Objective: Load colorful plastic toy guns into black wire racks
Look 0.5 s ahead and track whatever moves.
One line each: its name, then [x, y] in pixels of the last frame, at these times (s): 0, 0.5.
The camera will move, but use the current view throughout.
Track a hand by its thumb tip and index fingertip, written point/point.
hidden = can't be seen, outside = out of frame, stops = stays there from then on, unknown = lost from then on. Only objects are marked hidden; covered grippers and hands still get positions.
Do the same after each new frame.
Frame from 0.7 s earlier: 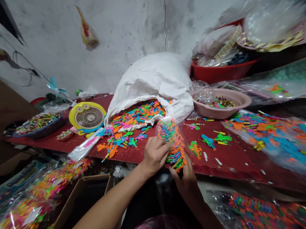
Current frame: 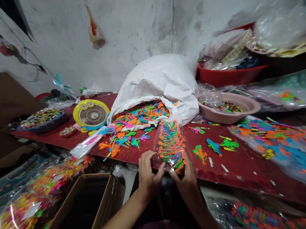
left hand: [162, 162]/[158, 155] [156, 161]/[156, 168]
right hand: [171, 169]/[184, 154] [173, 183]/[175, 178]

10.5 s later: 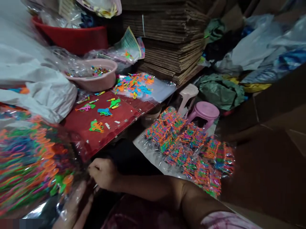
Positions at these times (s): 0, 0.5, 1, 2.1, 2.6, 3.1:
clear plastic bag of racked toy guns: [33, 162] [32, 158] [28, 165] [53, 152] [42, 156] [29, 164]
left hand: [91, 178]/[93, 173] [89, 167]/[96, 166] unknown
right hand: [90, 171]/[88, 174] [98, 173]/[101, 178] [56, 204]/[72, 194] [78, 188]/[86, 196] [90, 184]/[100, 149] [73, 186]/[74, 189]

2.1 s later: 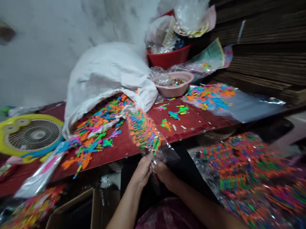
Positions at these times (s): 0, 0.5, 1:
clear plastic bag of racked toy guns: [144, 132] [141, 132] [137, 133]
left hand: [154, 152]/[160, 156] [144, 152]/[155, 153] [149, 155]/[156, 152]
right hand: [149, 163]/[152, 172] [162, 166]/[171, 144] [152, 160]/[150, 162]

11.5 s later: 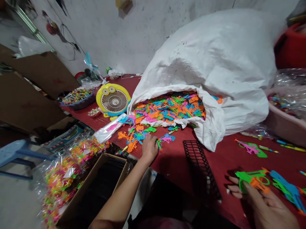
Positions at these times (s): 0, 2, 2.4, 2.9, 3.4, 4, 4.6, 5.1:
black wire rack: [201, 169] [201, 169] [201, 169] [201, 170] [206, 179] [208, 187] [202, 151] [196, 160]
bunch of blue and green toy guns: [158, 143] [171, 134] [196, 141] [224, 155] [234, 154] [249, 161] [271, 174] [265, 173]
left hand: [155, 143]/[159, 139] [164, 144]/[166, 144] [196, 155]/[195, 154] [202, 175]/[200, 160] [209, 190]/[204, 168] [204, 211]/[204, 179] [199, 148]/[197, 155] [187, 161]/[182, 149]

